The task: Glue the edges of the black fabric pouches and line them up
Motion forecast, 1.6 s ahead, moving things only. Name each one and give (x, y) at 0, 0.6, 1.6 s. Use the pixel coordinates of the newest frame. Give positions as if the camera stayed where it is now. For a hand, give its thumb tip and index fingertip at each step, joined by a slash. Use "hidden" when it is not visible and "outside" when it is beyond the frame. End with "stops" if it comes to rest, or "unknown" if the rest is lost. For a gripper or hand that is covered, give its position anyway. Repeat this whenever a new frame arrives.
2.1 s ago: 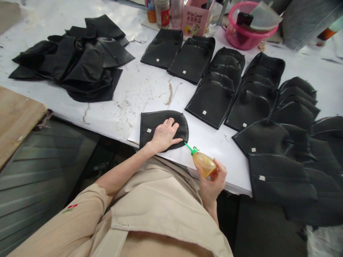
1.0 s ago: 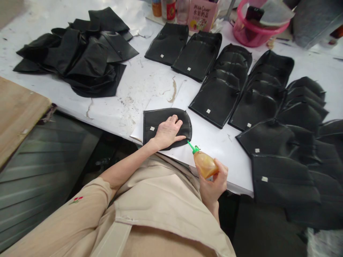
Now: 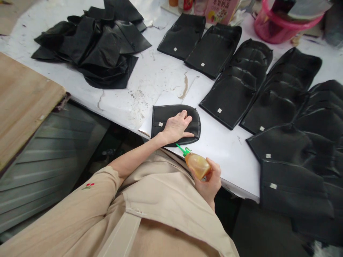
glue bottle with green nozzle: (197, 165) (191, 162) (177, 155)
left hand: (192, 135)/(188, 123) (186, 128)/(184, 119) (155, 126)/(151, 128)
right hand: (191, 168)/(206, 160) (185, 166)/(198, 156) (173, 158)/(183, 147)

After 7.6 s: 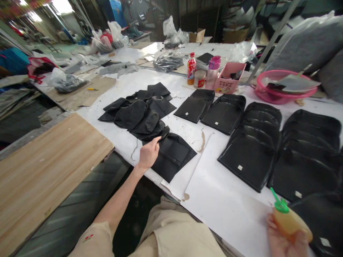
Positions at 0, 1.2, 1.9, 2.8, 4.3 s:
black pouch with white sticker: (173, 156) (190, 188) (190, 179) (190, 164) (200, 189)
black pouch with zipper: (159, 136) (167, 162) stops
left hand: (157, 143)/(161, 138) (191, 159)/(191, 157) (181, 203)/(180, 201) (181, 132)/(181, 131) (211, 164)/(206, 163)
right hand: (290, 224)/(291, 215) (298, 227)/(288, 215) (297, 227)/(286, 214) (296, 225)/(281, 211) (299, 227)/(283, 213)

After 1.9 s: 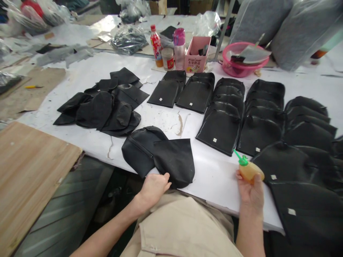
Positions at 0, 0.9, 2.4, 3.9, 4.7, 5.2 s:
glue bottle with green nozzle: (250, 171) (250, 172) (250, 172) (217, 156) (217, 156) (221, 163)
black pouch with white sticker: (175, 162) (172, 148) (184, 168) stops
left hand: (168, 185)/(167, 184) (156, 119)/(156, 118) (190, 144)/(186, 144) (191, 154)/(190, 148) stops
right hand: (256, 174)/(250, 167) (256, 172)/(247, 166) (257, 173)/(248, 167) (213, 158)/(220, 148) (214, 158)/(220, 148) (216, 165)/(223, 155)

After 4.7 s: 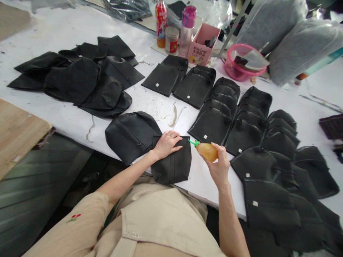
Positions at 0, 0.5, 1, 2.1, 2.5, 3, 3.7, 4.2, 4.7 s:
glue bottle with green nozzle: (207, 151) (209, 158) (210, 165) (211, 175) (211, 180) (213, 187) (213, 196) (213, 201) (213, 191)
left hand: (181, 146)/(181, 140) (181, 146)/(181, 140) (180, 146)/(181, 140) (185, 173)/(186, 167) (184, 172)/(185, 166) (183, 172)/(185, 166) stops
right hand: (203, 153)/(211, 144) (204, 159)/(213, 151) (204, 167)/(215, 158) (205, 176)/(216, 168) (206, 181)/(216, 172) (207, 188)/(218, 180) (207, 197)/(219, 189) (208, 203)/(219, 193) (209, 195)/(218, 183)

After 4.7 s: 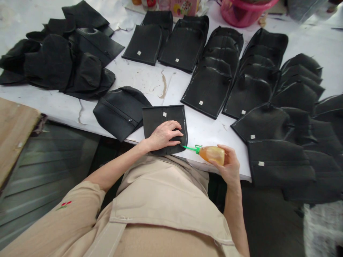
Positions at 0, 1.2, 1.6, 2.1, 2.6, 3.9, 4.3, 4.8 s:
glue bottle with green nozzle: (212, 155) (217, 162) (215, 162) (216, 164) (212, 167) (201, 170) (197, 169) (199, 167)
left hand: (179, 140)/(181, 136) (185, 137)/(185, 131) (185, 136)/(185, 131) (186, 135)/(185, 130) (186, 135)/(185, 129) (179, 141)/(182, 130) stops
right hand: (208, 159)/(218, 147) (210, 165)/(225, 156) (209, 165)/(223, 158) (209, 166)/(224, 158) (206, 169)/(220, 160) (195, 173)/(209, 162) (191, 174)/(204, 163) (193, 170)/(206, 161)

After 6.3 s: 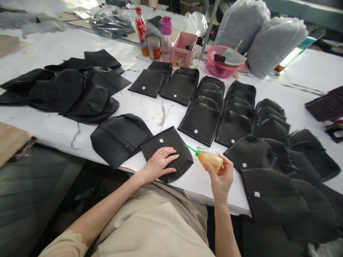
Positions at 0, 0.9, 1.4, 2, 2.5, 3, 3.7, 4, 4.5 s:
glue bottle with green nozzle: (210, 161) (206, 158) (238, 184) (229, 201) (222, 206) (217, 207) (216, 208) (214, 205) (213, 210)
black pouch with white sticker: (167, 155) (166, 154) (169, 154) (173, 156) (176, 157) stops
left hand: (175, 169)/(179, 157) (175, 169)/(179, 157) (186, 165)/(180, 154) (183, 173)/(182, 153) (189, 172)/(184, 154) stops
right hand: (206, 162)/(218, 156) (201, 160)/(214, 153) (246, 187)/(237, 177) (229, 203)/(235, 194) (214, 206)/(232, 202) (208, 209)/(229, 204) (210, 209)/(226, 206) (210, 207)/(224, 203) (204, 210)/(223, 205)

